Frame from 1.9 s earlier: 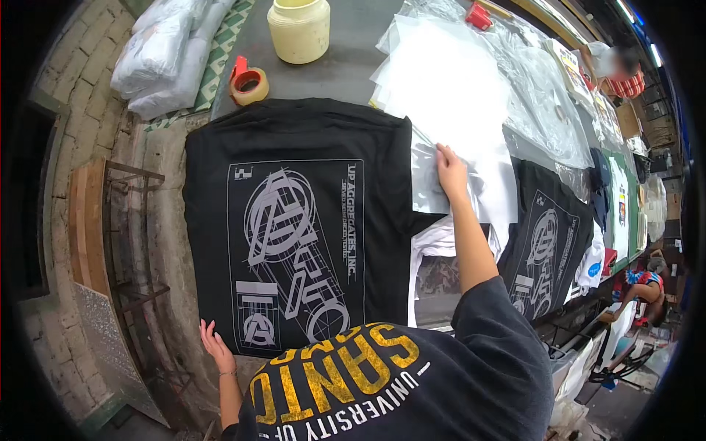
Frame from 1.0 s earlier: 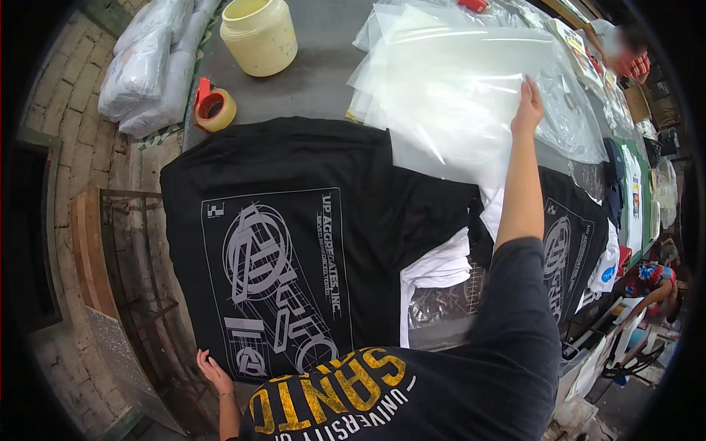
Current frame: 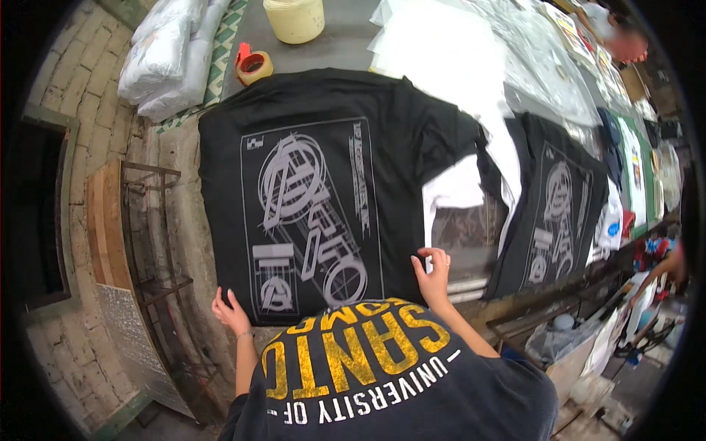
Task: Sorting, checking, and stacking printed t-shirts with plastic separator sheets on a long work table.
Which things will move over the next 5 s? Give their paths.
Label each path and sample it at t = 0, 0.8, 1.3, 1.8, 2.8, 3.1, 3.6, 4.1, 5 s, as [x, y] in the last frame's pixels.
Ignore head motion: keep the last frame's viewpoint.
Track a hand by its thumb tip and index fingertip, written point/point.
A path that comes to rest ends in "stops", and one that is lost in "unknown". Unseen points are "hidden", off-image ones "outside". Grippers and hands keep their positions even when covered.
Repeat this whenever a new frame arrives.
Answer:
black printed t-shirt: [314, 198] [313, 221] [402, 277] [580, 266] [548, 218] [550, 213] [550, 213] [550, 213] [549, 202]
left hand: [230, 293]/[219, 289] [216, 275]/[222, 283] [255, 282]/[281, 268] [562, 260]/[570, 234] [506, 254]/[498, 235] [456, 268]/[441, 247] [427, 272]/[425, 259] [458, 252]/[448, 224] [450, 264]/[438, 233]
right hand: [416, 259]/[423, 253] [426, 284]/[422, 286] [574, 419]/[577, 407] [666, 299]/[666, 290] [584, 271]/[581, 271] [557, 263]/[559, 261] [538, 247]/[541, 242] [582, 167]/[583, 162] [577, 148]/[579, 143]

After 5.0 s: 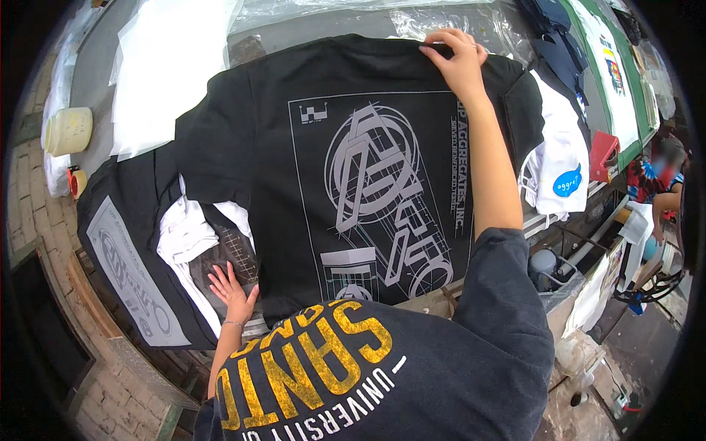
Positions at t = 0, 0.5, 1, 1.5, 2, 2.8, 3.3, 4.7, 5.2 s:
black printed t-shirt: [370, 182] [375, 197] [362, 184] [353, 193] stops
translucent plastic sheet: [130, 276] [130, 276] [130, 276] [130, 276] [130, 276] [130, 276] [130, 276] [135, 274] [128, 174]
right hand: [427, 52]/[431, 41] [433, 152]/[429, 156] [434, 40]/[430, 32] [209, 312]/[205, 309] [168, 349]/[161, 344] [163, 339]/[160, 336] [155, 338]/[152, 332] [150, 299]/[154, 295] [86, 144]/[87, 134]

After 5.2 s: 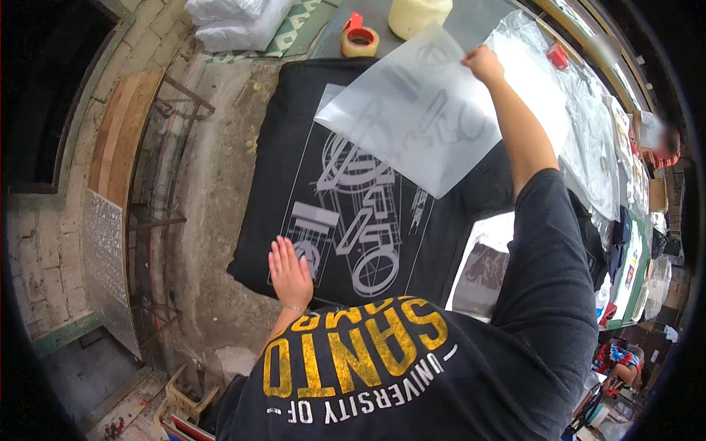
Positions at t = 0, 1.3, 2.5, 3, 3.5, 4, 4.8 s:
black printed t-shirt: [359, 193] [359, 193] [364, 196] [407, 252] [545, 315] [640, 290] [556, 267]
translucent plastic sheet: [414, 110] [524, 102] stops
right hand: [463, 62]/[467, 58] [506, 140]/[506, 132] [441, 290]/[445, 297] [528, 361]/[521, 360] [640, 364]/[639, 359] [643, 369]/[644, 363] [547, 328]/[547, 327]

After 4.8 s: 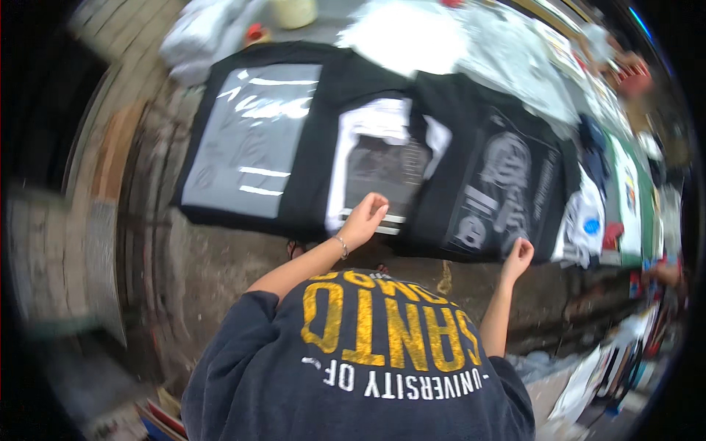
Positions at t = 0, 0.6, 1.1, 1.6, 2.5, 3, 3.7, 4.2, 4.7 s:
translucent plastic sheet: [252, 138] [252, 138] [244, 138] [290, 132] [379, 6] [271, 91] [344, 124] [452, 2] [411, 34]
left hand: [383, 207]/[381, 204] [182, 203]/[182, 197] [187, 201]/[186, 191] [205, 177]/[200, 167] [207, 163]/[204, 153] [208, 60]/[264, 66] [255, 144]/[244, 126] [257, 153]/[251, 132] [255, 155]/[249, 134]
right hand: [516, 239]/[517, 240] [202, 212]/[200, 202] [205, 195]/[207, 191] [274, 102]/[282, 102] outside [216, 89]/[234, 80] [370, 139]/[391, 139] outside [402, 33]/[394, 23]

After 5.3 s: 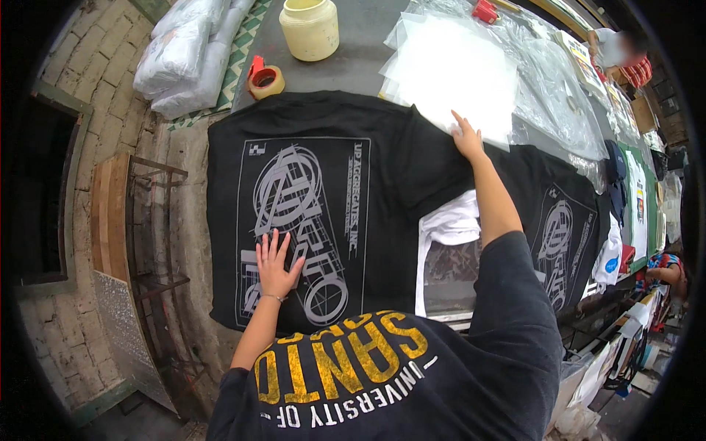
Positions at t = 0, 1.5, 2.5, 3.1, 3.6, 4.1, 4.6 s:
black printed t-shirt: [311, 215] [304, 228] [635, 192] [532, 240] [549, 219] stops
left hand: [301, 259]/[288, 235] [214, 264]/[214, 254] [654, 239]/[652, 222] [478, 302]/[477, 282] [310, 314]/[300, 304] [242, 309]/[242, 304] [240, 302]/[234, 293]
right hand: [455, 129]/[451, 117] [408, 355]/[375, 340] unknown

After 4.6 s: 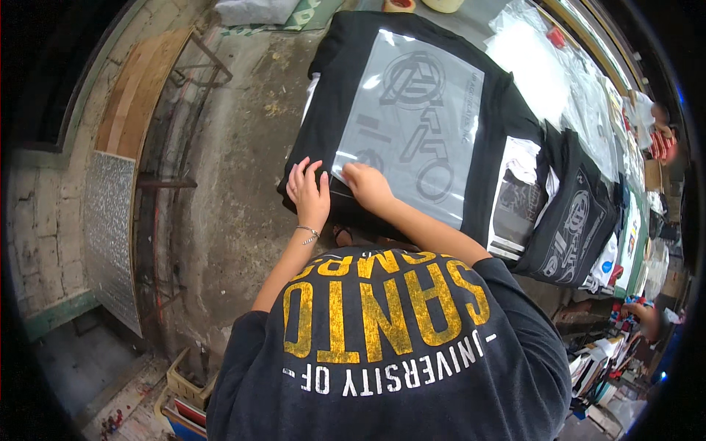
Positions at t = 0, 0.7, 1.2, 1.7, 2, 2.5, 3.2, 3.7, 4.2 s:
translucent plastic sheet: [410, 123] [447, 96] [538, 51] [557, 140] [533, 149] [534, 146] [539, 80] stops
left hand: [324, 176]/[319, 165] [348, 167]/[341, 146] [345, 172]/[337, 151] [344, 169]/[338, 149] [380, 143]/[372, 130] [494, 131]/[483, 126] [516, 66]/[506, 56] [435, 81]/[433, 71] [295, 163]/[279, 162]
right hand: [349, 178]/[348, 173] [488, 42]/[487, 45] [623, 33]/[625, 37] [526, 150]/[524, 149] [544, 161]/[544, 162] [572, 154]/[584, 153] [569, 96]/[573, 91] [558, 107]/[567, 104] [480, 204]/[490, 198]

